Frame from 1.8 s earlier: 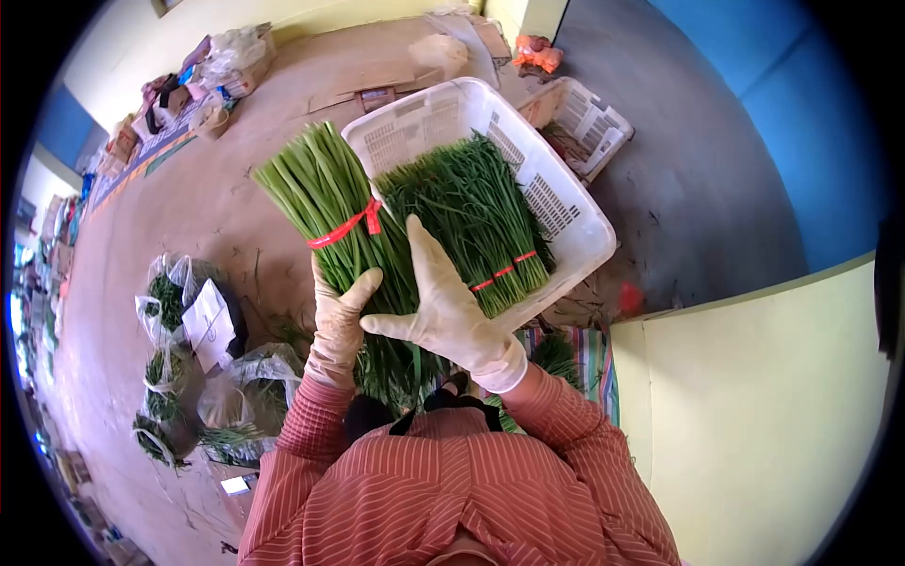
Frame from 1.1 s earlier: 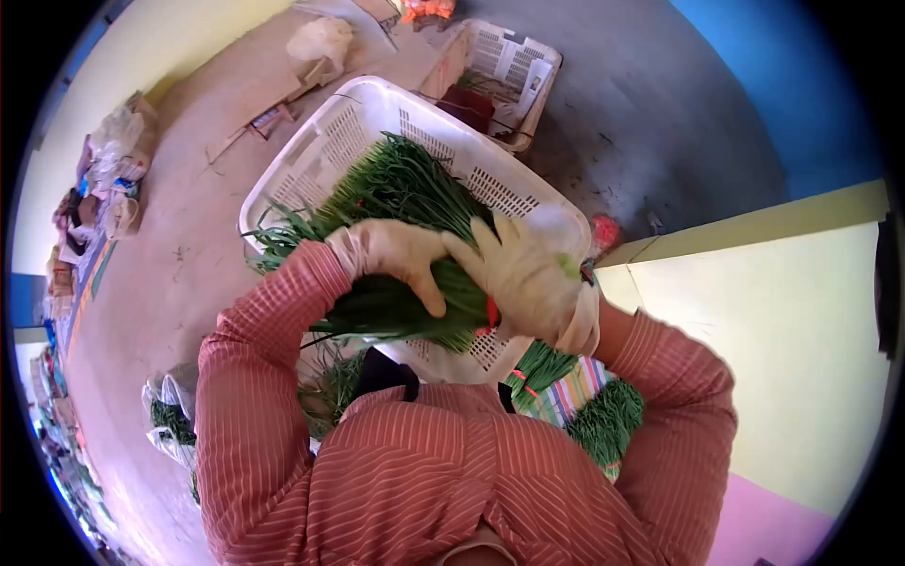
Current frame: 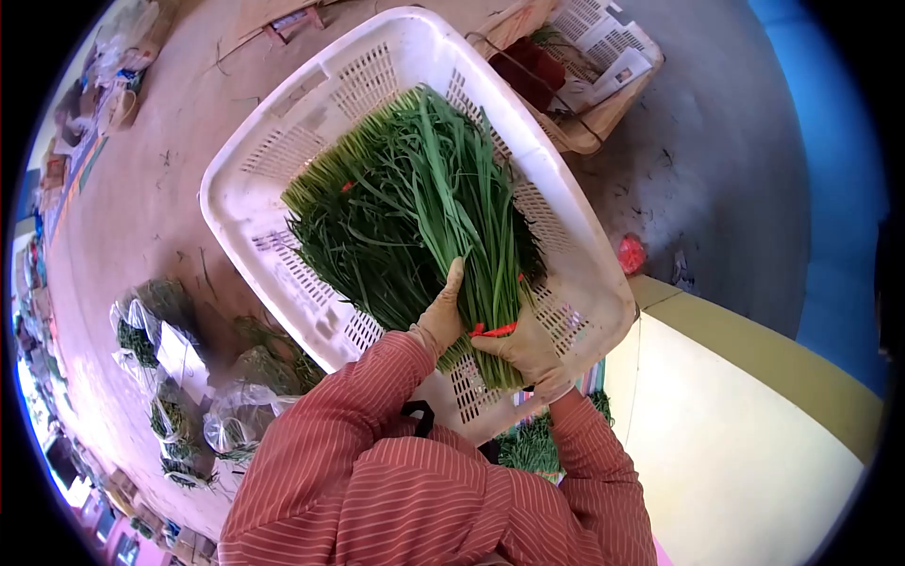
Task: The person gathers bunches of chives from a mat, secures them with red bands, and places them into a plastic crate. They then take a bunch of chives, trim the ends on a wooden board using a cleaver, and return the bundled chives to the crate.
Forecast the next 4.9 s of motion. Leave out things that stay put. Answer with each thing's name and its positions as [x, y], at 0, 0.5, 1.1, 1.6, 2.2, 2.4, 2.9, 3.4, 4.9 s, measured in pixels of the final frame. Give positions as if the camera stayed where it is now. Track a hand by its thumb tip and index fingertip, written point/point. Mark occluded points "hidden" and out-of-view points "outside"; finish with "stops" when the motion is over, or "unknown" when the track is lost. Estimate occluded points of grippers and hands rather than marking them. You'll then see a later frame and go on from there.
chive bunch with red band: [470, 238] [495, 199] [494, 199] [493, 205] [502, 222] [513, 223] [519, 239] [517, 244] [567, 347]
left hand: [444, 267]/[489, 264] [480, 228]/[497, 210] [512, 286]/[506, 269] [508, 287]/[495, 271] [511, 201]/[517, 194] [505, 198]/[508, 193] [507, 199]/[505, 193] [509, 201]/[503, 191] [558, 368]/[578, 349]
right hand: [477, 340]/[509, 281] [509, 302]/[560, 216] [521, 276]/[544, 230] [521, 276]/[546, 234] [521, 284]/[536, 242] [531, 271]/[538, 240] [527, 270]/[544, 251] [518, 272]/[539, 258] [450, 478]/[459, 470]

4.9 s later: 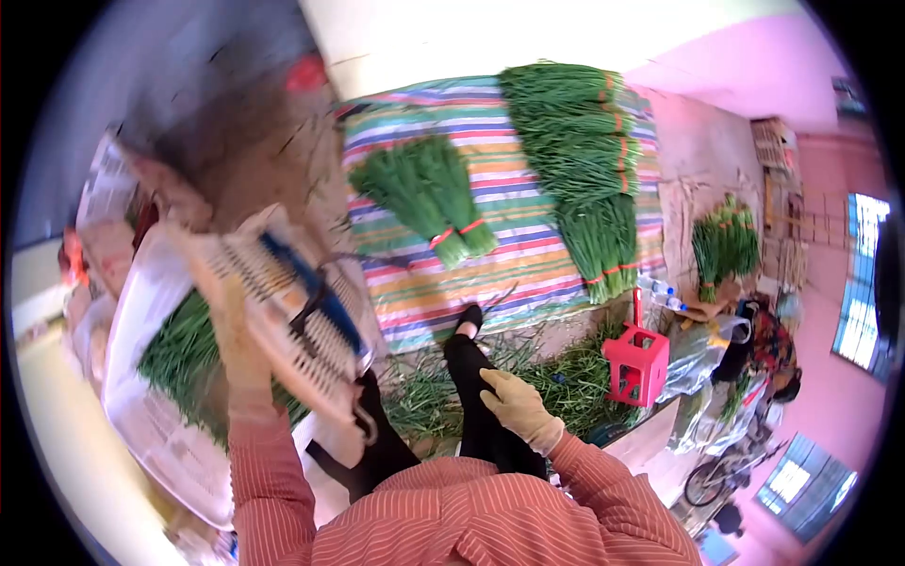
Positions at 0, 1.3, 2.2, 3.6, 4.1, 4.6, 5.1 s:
chive bunch with red band: [580, 177] [604, 133] [637, 74] [258, 362] [229, 457] [261, 436] [247, 444]
left hand: [243, 298]/[222, 271] outside outside [189, 449]/[184, 380] [217, 503]/[216, 481] [258, 496]/[248, 521] [232, 500]/[228, 512]
right hand: [485, 392]/[485, 370] [612, 123]/[613, 135] [643, 77]/[647, 74] [315, 323]/[160, 183] [244, 470]/[182, 450] [265, 444]/[231, 443] [246, 507]/[225, 492]

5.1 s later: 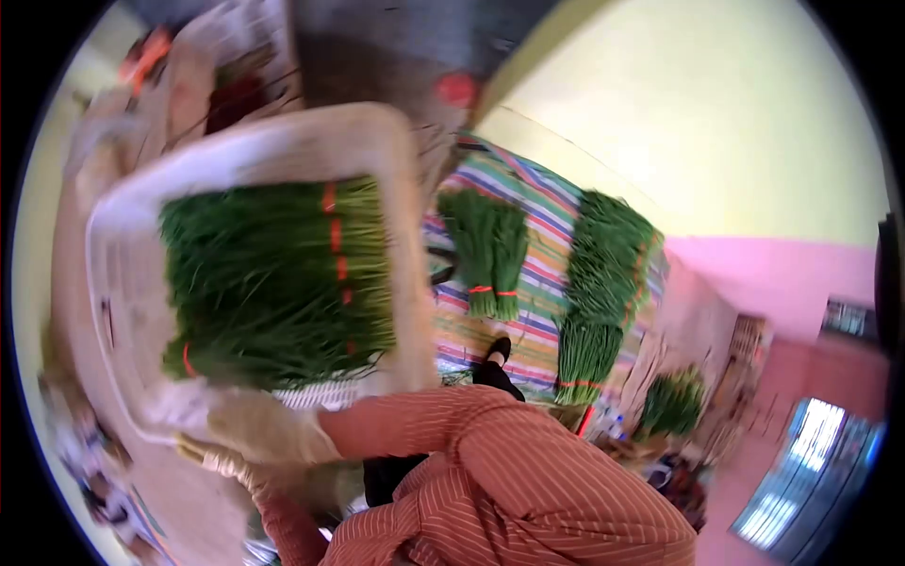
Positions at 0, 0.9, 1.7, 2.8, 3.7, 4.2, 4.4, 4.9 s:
chive bunch with red band: hidden [637, 284] [634, 279] [735, 280] [734, 290] [727, 319] [695, 301] [766, 267]
left hand: [198, 421]/[173, 430] [755, 179]/[775, 185] [748, 149]/[766, 154] [769, 293]/[757, 262] [635, 277]/[627, 252] [710, 238]/[689, 207] [737, 207]/[714, 193] [712, 242]/[692, 212]
right hand: [236, 441]/[215, 411] [615, 317]/[611, 319] [639, 284]/[635, 300] [794, 253]/[789, 218] [783, 282]/[770, 282] [728, 338]/[718, 332] [732, 295]/[730, 294] [814, 317]/[806, 322]

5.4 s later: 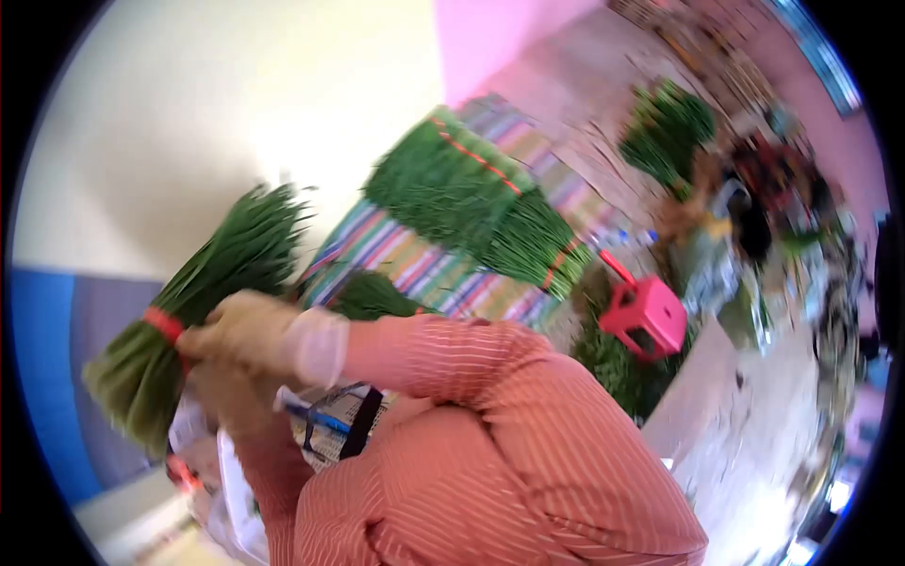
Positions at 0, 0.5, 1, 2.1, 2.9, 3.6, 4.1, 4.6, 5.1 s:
chive bunch with red band: [198, 297] [195, 397] [210, 419] [269, 542] [321, 526] [325, 530] hidden hidden hidden
left hand: [209, 342]/[209, 314] [218, 371]/[200, 349] [224, 418]/[203, 383] [262, 533]/[246, 515] [322, 531]/[328, 533] [306, 541]/[310, 543] [318, 536]/[320, 535] [237, 454]/[228, 454] [347, 379]/[346, 381]
right hand: [186, 343]/[207, 355] [196, 378]/[149, 362] [222, 431]/[170, 378] [285, 519]/[239, 528] [326, 517]/[300, 525] [326, 520]/[312, 529] [320, 530]/[311, 525] [381, 427]/[379, 422] [512, 309]/[514, 308]

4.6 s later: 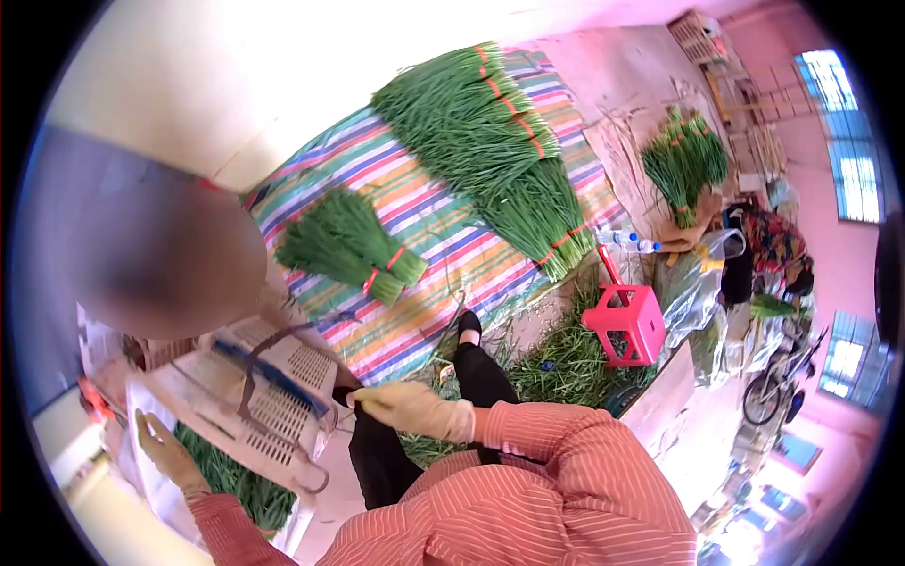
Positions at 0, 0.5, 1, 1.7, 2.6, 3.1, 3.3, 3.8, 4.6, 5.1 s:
chive bunch with red band: [498, 163] [498, 163] [498, 163] [512, 160] [621, 54] [590, 27] [580, 26] [439, 146] [551, 279] [325, 464]
left hand: [150, 416]/[139, 411] [326, 331]/[320, 331] [435, 302]/[434, 316] [396, 281]/[397, 291] [641, 65]/[605, 32] outside outside [480, 139]/[521, 103] [544, 302]/[473, 204] [268, 514]/[255, 452]
right hand: [367, 409]/[361, 398] [535, 280]/[533, 280] [544, 194]/[541, 201] [532, 140]/[541, 151] [637, 9]/[603, 5] outside outside [640, 39]/[665, 99] [530, 314]/[569, 254] [314, 561]/[238, 527]

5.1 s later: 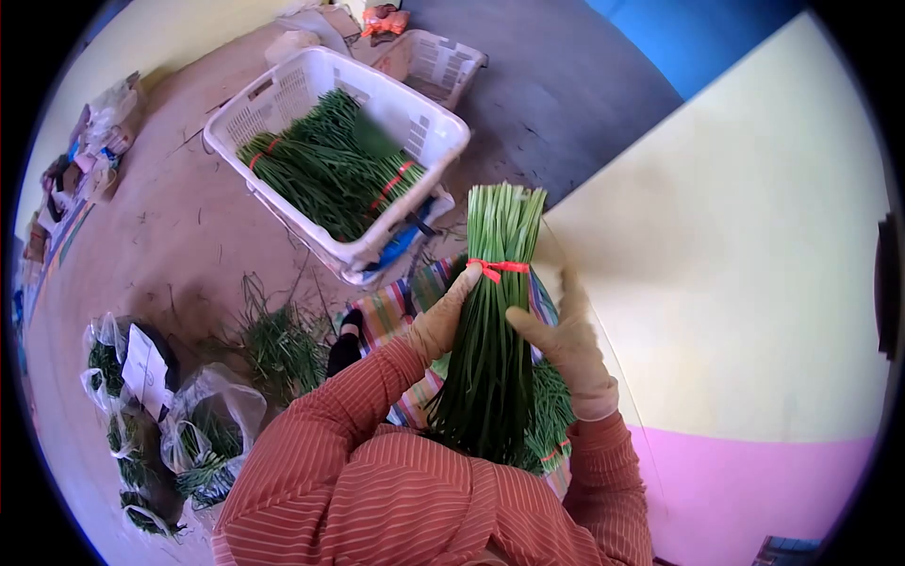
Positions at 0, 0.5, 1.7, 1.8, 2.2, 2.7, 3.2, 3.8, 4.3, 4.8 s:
chive bunch with red band: [492, 318] [365, 115] [310, 122] [306, 136] [309, 136] [318, 157] [349, 123] hidden hidden hidden
left hand: [478, 267]/[515, 280] [332, 110]/[356, 97] [315, 177]/[318, 162] [314, 187]/[318, 174] [313, 106]/[304, 112] [299, 132]/[299, 133] [291, 94]/[292, 100] [511, 202]/[513, 203] [552, 373]/[551, 370] [530, 422]/[518, 417]
right hand: [516, 311]/[530, 270] [349, 120]/[343, 88] [311, 134]/[320, 103] [307, 151]/[316, 122] [308, 156]/[317, 131] [306, 155]/[318, 134] [348, 206]/[356, 194] [428, 428]/[429, 428] [430, 501]/[426, 498] [460, 511]/[456, 510]

